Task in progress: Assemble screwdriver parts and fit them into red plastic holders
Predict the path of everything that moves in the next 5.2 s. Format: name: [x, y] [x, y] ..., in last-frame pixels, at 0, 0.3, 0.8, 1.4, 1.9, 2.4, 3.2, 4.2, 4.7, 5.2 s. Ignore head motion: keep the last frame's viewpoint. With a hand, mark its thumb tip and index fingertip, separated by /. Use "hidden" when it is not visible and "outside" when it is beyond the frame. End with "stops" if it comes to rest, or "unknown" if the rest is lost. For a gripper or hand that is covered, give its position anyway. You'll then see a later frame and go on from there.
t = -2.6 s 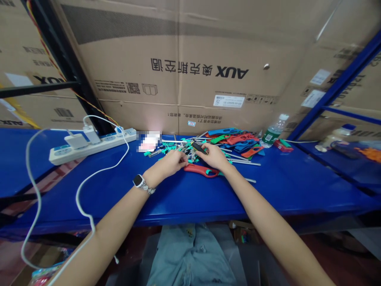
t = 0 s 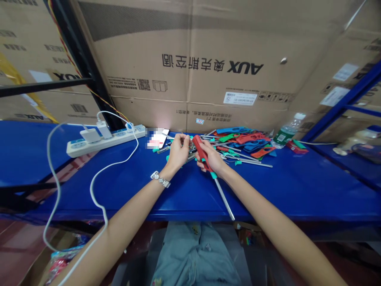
red long-neck lighter: [202, 155] [202, 156] [208, 153] [211, 150] [207, 160] [201, 147] [207, 168] [210, 170] [207, 174] [212, 174]
small green plastic collar: [214, 176] [213, 175] [216, 172] [221, 170] [219, 169] [217, 133] [197, 144] [198, 145] [198, 146] [201, 144]
silver metal lighter tube: [224, 199] [223, 199] [226, 195] [233, 191] [243, 187] [235, 118] [190, 126] [192, 126] [193, 128] [197, 127]
left hand: [188, 136]/[188, 140] [191, 141]/[191, 143] [199, 153]/[199, 155] [199, 141]/[199, 143] [196, 154]/[199, 152] [200, 155]/[191, 158] [202, 136]/[195, 143] [203, 139]/[197, 146] [200, 133]/[199, 141] [204, 135]/[200, 143]
right hand: [196, 141]/[195, 144] [197, 141]/[196, 142] [203, 139]/[202, 141] [207, 138]/[204, 140] [198, 148]/[195, 159] [206, 135]/[203, 139] [199, 140]/[194, 152] [195, 142]/[197, 149] [194, 144]/[195, 151] [197, 137]/[198, 145]

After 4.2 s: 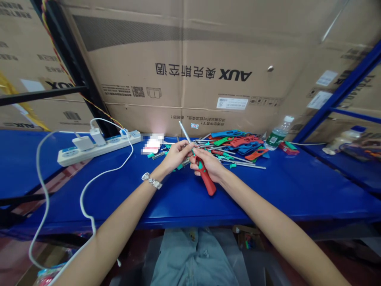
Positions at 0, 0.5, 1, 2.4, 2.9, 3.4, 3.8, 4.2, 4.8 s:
red long-neck lighter: [205, 175] [202, 179] [207, 178] [203, 180] [203, 181] [205, 182] [207, 179] [206, 177] [195, 159]
small green plastic collar: [193, 150] [193, 151] [196, 149] [182, 127] hidden hidden hidden hidden hidden
silver metal lighter tube: [185, 133] [186, 134] [190, 133] [186, 140] [188, 141] [190, 142] [192, 135] [194, 136] [215, 131]
left hand: [197, 144]/[192, 151] [194, 138]/[194, 145] [198, 140]/[195, 148] [180, 118]/[185, 125] [183, 115]/[187, 125] [181, 118]/[183, 122] [176, 120]/[180, 123] [186, 141]/[185, 145] [202, 160]/[202, 151]
right hand: [189, 147]/[192, 154] [188, 149]/[190, 156] [191, 143]/[192, 150] [188, 146]/[190, 157] [189, 144]/[191, 156] [188, 147]/[191, 157] [193, 143]/[194, 154] [195, 144]/[195, 153] [202, 146]/[203, 138]

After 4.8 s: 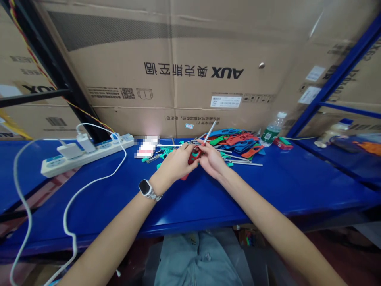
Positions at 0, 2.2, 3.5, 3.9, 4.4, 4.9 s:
red long-neck lighter: [192, 160] [192, 152] [185, 151] [187, 146] [182, 142] [181, 141]
silver metal lighter tube: [210, 131] [209, 127] [199, 130] hidden hidden hidden
left hand: [198, 161]/[199, 152] [190, 142]/[199, 149] [188, 143]/[187, 141] [193, 153]/[188, 143] [183, 142]/[180, 136] [183, 143]/[178, 137]
right hand: [198, 147]/[199, 139] [189, 149]/[194, 144] [190, 140]/[195, 138] [190, 136]/[195, 129] [197, 135]/[201, 136] [196, 134]/[199, 135]

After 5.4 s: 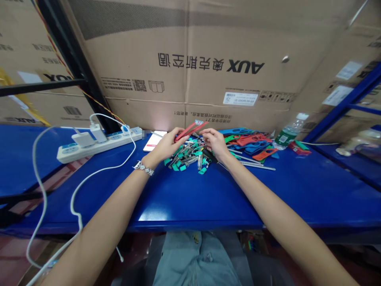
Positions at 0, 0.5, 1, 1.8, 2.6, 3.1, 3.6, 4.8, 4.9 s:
red long-neck lighter: [190, 132] [187, 129] [185, 126] [230, 129] [254, 128] [239, 140] stops
left hand: [189, 137]/[187, 133] [187, 135]/[187, 132] [184, 132]/[186, 133] [221, 137]/[218, 131] [248, 135]/[245, 126] [195, 135]/[196, 138] [197, 148]/[197, 148] [204, 149]/[204, 147] [203, 148]/[203, 145]
right hand: [202, 133]/[201, 135] [192, 139]/[190, 138] [195, 147]/[190, 135] [238, 133]/[236, 134] [254, 133]/[253, 136] [218, 134]/[215, 137] [214, 147]/[210, 145] [239, 135]/[242, 135] [238, 131]/[242, 132]

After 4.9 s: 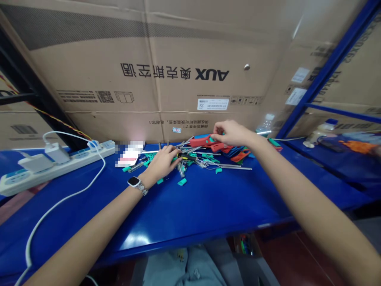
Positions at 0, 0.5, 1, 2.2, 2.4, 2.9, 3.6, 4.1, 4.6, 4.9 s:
black and yellow screwdriver: [188, 158] [188, 158] [184, 162] [168, 150] [168, 154] [166, 157] [169, 156] [166, 157] [169, 156] [169, 157]
red long-neck lighter: [204, 141] [173, 193] [175, 189] [180, 182] stops
left hand: [182, 157]/[182, 154] [167, 196]/[168, 189] [173, 195]/[174, 187] [176, 186]/[171, 183] [176, 186]/[171, 183] [177, 186]/[172, 183] [179, 186]/[177, 182] [178, 186]/[176, 183] [170, 149]/[177, 145] [179, 147]/[172, 146]
right hand: [213, 137]/[217, 138] [187, 197]/[188, 196] [185, 169]/[189, 169] [161, 155]/[171, 148] [162, 160]/[172, 151] [158, 161]/[168, 156] [160, 164]/[168, 160] [160, 168]/[164, 166] [163, 168]/[162, 169] [161, 168]/[166, 161]

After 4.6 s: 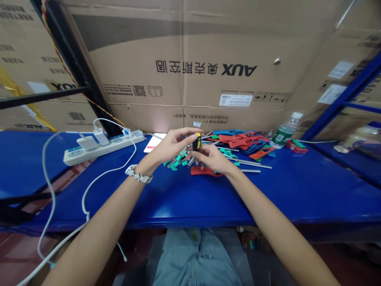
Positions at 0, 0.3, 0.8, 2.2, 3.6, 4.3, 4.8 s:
left hand: [197, 137]/[202, 135] [204, 137]/[197, 136] [199, 136]/[204, 136] [199, 137]/[192, 136] [199, 138]/[195, 136] [195, 136]/[202, 136] [200, 139]/[199, 139]
right hand: [188, 154]/[186, 156] [186, 154]/[189, 150] [186, 151]/[190, 152] [183, 153]/[196, 153] [184, 153]/[196, 155] [185, 156]/[186, 159] [184, 158]/[187, 156]

